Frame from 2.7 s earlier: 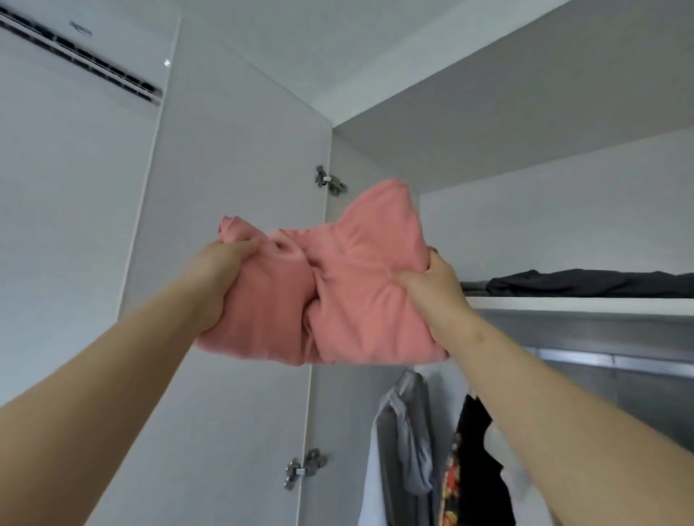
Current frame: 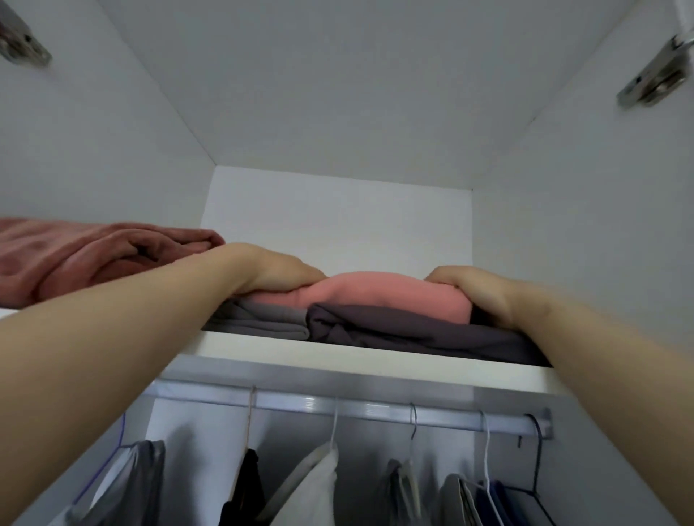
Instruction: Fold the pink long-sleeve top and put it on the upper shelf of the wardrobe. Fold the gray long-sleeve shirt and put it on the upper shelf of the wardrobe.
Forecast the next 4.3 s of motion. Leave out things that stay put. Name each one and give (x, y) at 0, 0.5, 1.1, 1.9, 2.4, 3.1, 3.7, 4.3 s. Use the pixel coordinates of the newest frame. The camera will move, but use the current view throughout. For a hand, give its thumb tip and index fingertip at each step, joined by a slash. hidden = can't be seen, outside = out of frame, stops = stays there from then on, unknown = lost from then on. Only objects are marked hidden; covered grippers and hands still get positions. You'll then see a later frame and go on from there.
pink long-sleeve top: (352, 293) (357, 299) (274, 293) hidden hidden hidden hidden hidden
left hand: (319, 273)/(307, 295) (374, 279)/(367, 311) (432, 354)/(436, 315) unknown
right hand: (418, 283)/(422, 299) (438, 283)/(441, 314) (572, 397)/(544, 340) unknown

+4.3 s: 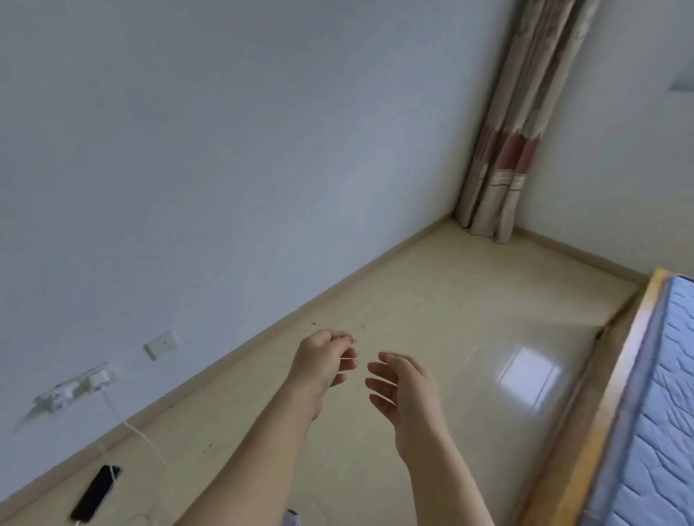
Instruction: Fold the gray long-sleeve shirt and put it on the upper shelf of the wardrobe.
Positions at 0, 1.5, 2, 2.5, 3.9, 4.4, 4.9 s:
left hand: (351, 334)/(362, 335) outside outside outside unknown
right hand: (387, 360)/(377, 353) outside outside outside outside unknown

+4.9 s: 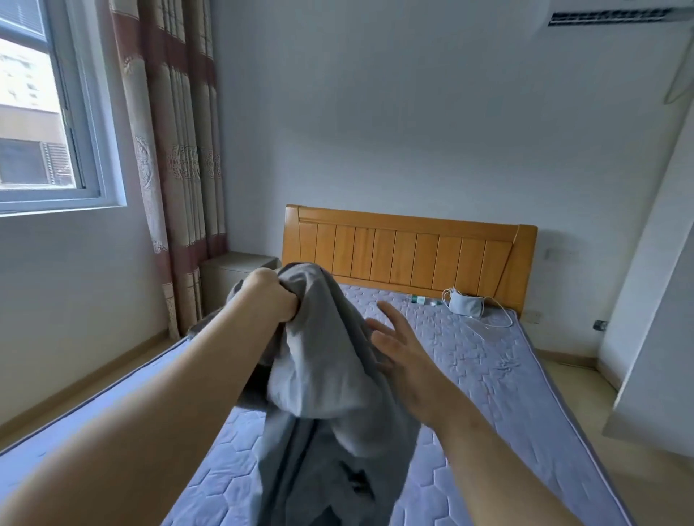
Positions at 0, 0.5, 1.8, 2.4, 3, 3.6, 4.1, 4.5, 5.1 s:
gray long-sleeve shirt: (325, 396) (311, 377) (334, 373) (325, 374) (333, 376) (308, 360) (284, 363) (224, 383) (310, 471)
left hand: (284, 289)/(280, 287) (310, 234)/(315, 252) (316, 270)/(312, 263) (315, 280)/(313, 263) (329, 279)/(310, 264) (299, 250)/(301, 231) (235, 210)/(224, 203) (124, 167)/(108, 139) (287, 344)/(286, 336)
right hand: (366, 336)/(368, 297) (380, 306)/(374, 313) (353, 315)/(361, 319) (373, 266)/(358, 278) (359, 262)/(342, 273) (339, 312)/(338, 308) (366, 254)/(344, 240) (299, 197)/(235, 164) (377, 376)/(368, 368)

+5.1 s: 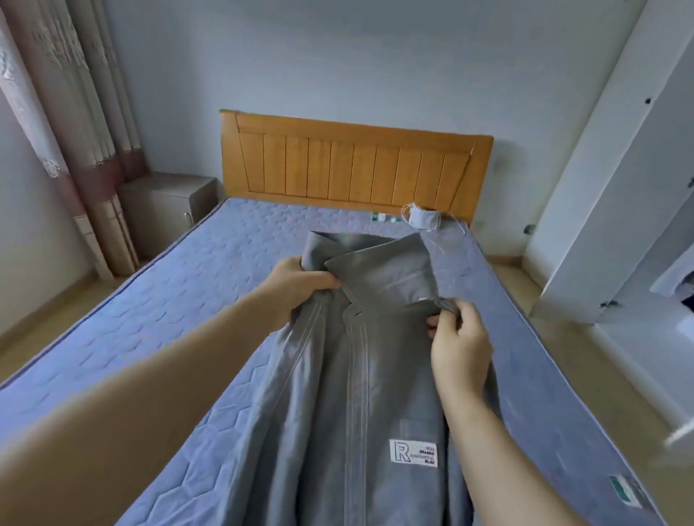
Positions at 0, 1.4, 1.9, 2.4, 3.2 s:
gray long-sleeve shirt: (363, 401) (354, 428) (338, 418) (318, 406) (313, 384)
left hand: (339, 285)/(336, 275) (281, 450)/(286, 445) (279, 437)/(281, 431) (230, 384)/(227, 386) (188, 339)/(194, 336)
right hand: (448, 308)/(436, 301) (307, 460)/(316, 464) (296, 420)/(290, 424) (265, 410)/(278, 399) (263, 397)/(270, 393)

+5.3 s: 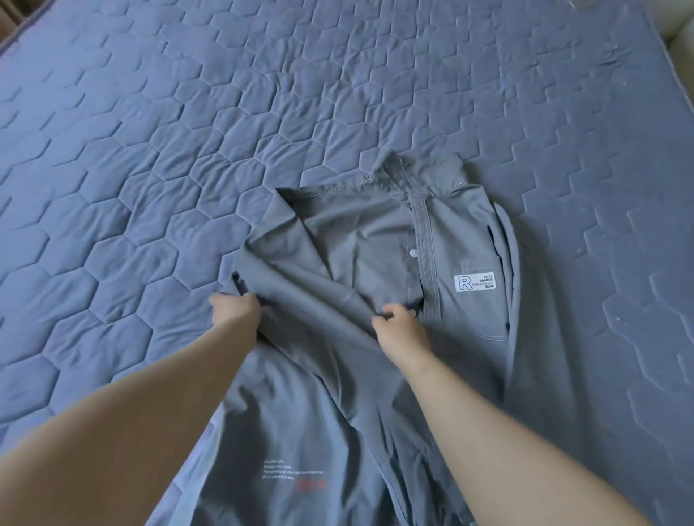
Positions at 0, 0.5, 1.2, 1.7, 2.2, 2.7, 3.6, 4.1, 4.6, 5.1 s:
gray long-sleeve shirt: (390, 358) (377, 344) (378, 368) (377, 406) (373, 416) (387, 417) (440, 419) (413, 384) (385, 388) (395, 399)
left hand: (247, 296)/(239, 302) (241, 279)/(243, 269) (217, 446)/(216, 432) (200, 512)/(175, 506) (162, 523)/(146, 492) (402, 488)/(407, 491) (508, 446)/(507, 445) (462, 426)/(468, 435) (425, 466)/(362, 456) outside/(424, 472)
right hand: (376, 319)/(377, 310) (318, 273)/(325, 277) (301, 429)/(304, 416) outside/(299, 504) outside outside outside outside outside/(478, 518) outside/(472, 512)

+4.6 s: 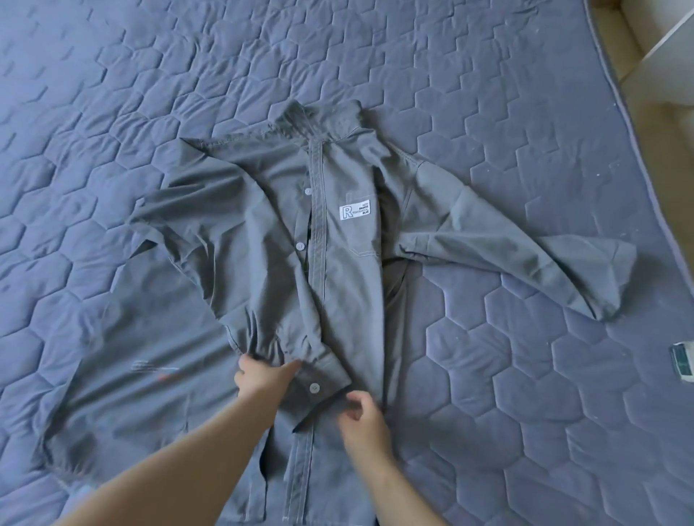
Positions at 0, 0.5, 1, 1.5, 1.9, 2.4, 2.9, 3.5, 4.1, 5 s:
gray long-sleeve shirt: (276, 304) (275, 307) (270, 311) (256, 310) (258, 312) (273, 311) (267, 315) (272, 313) (279, 310) (287, 319)
left hand: (298, 359)/(253, 357) (293, 421)/(301, 366) (171, 334)/(162, 331) (130, 293)/(109, 295) (278, 400)/(253, 396) (305, 432)/(311, 419) (299, 453)/(308, 432) (301, 453)/(309, 433) (322, 506)/(329, 462) (365, 395)/(369, 390)
right hand: (341, 415)/(338, 396) (335, 413)/(335, 391) (280, 421)/(315, 385) (238, 423)/(219, 420) (342, 427)/(332, 431) (350, 499)/(344, 463) (420, 510)/(411, 490) (438, 498)/(431, 487) (422, 509)/(409, 505) (428, 420)/(429, 425)

